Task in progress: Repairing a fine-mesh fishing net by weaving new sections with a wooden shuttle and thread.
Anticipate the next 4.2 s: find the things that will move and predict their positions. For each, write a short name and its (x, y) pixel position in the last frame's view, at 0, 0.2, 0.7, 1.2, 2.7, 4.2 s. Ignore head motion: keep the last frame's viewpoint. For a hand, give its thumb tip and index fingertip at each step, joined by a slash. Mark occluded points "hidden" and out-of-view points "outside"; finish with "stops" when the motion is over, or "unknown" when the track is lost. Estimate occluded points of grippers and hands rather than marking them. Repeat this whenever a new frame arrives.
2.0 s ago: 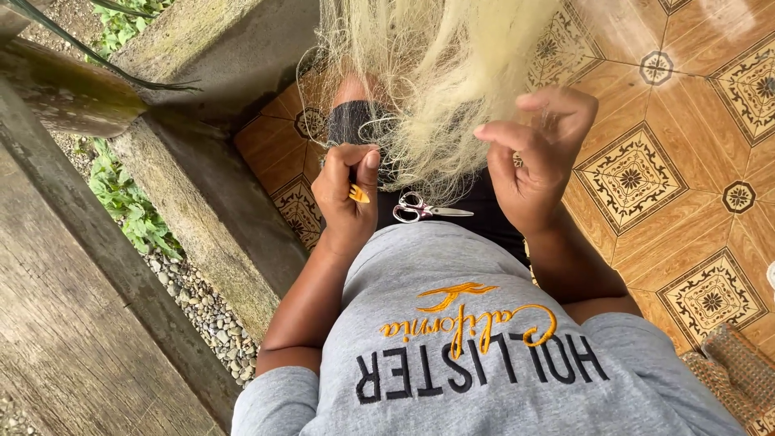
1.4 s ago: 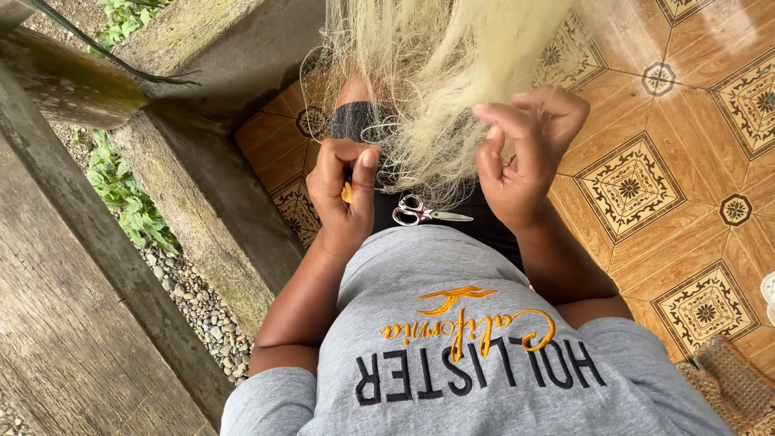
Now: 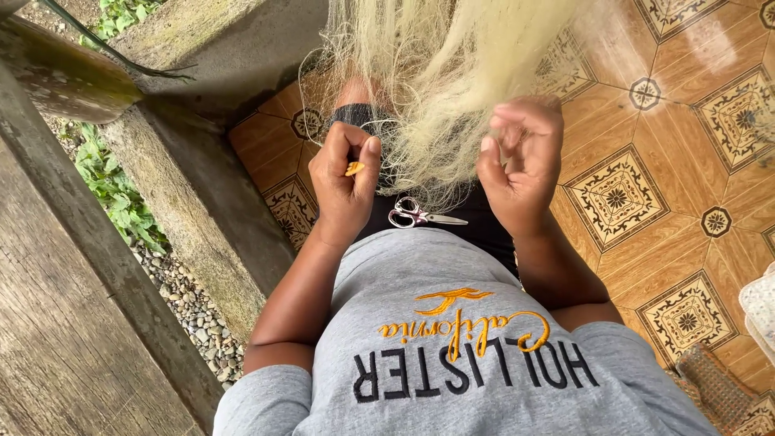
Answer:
orange netting shuttle: (354, 170) (357, 158) (366, 152) (373, 156) (374, 170) (421, 206)
pale fine-mesh fishing net: (442, 87) (441, 87) (445, 82) (445, 81) (453, 84) (461, 78)
left hand: (375, 138)/(370, 157) (376, 132)/(369, 151) (380, 131)/(376, 147) (387, 134)/(383, 148) (387, 142)/(386, 156) (428, 169)/(418, 179)
right hand: (485, 133)/(498, 110) (485, 142)/(503, 108) (496, 150)/(514, 119) (507, 151)/(508, 138) (514, 144)/(510, 130) (539, 134)/(533, 128)

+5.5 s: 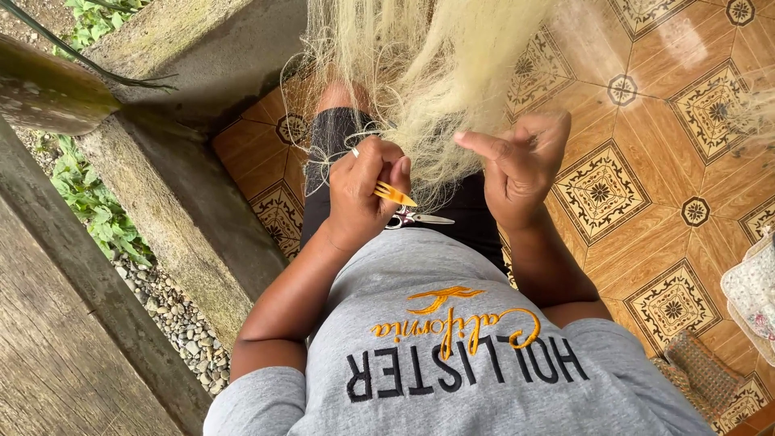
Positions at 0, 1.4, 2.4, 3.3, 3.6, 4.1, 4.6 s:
orange netting shuttle: (392, 194) (448, 155) (411, 133) (396, 137) (397, 143) (404, 162) (371, 123)
left hand: (405, 157)/(403, 166) (423, 157)/(429, 142) (443, 128)/(438, 131) (437, 136)/(433, 138) (438, 145)/(438, 146) (444, 158)/(436, 149) (405, 121)/(407, 119)
right hand: (495, 125)/(457, 135) (476, 139)/(461, 157) (472, 132)/(466, 149) (503, 142)/(487, 132) (481, 145)/(478, 133) (479, 144)/(460, 127) (462, 171)/(454, 167)

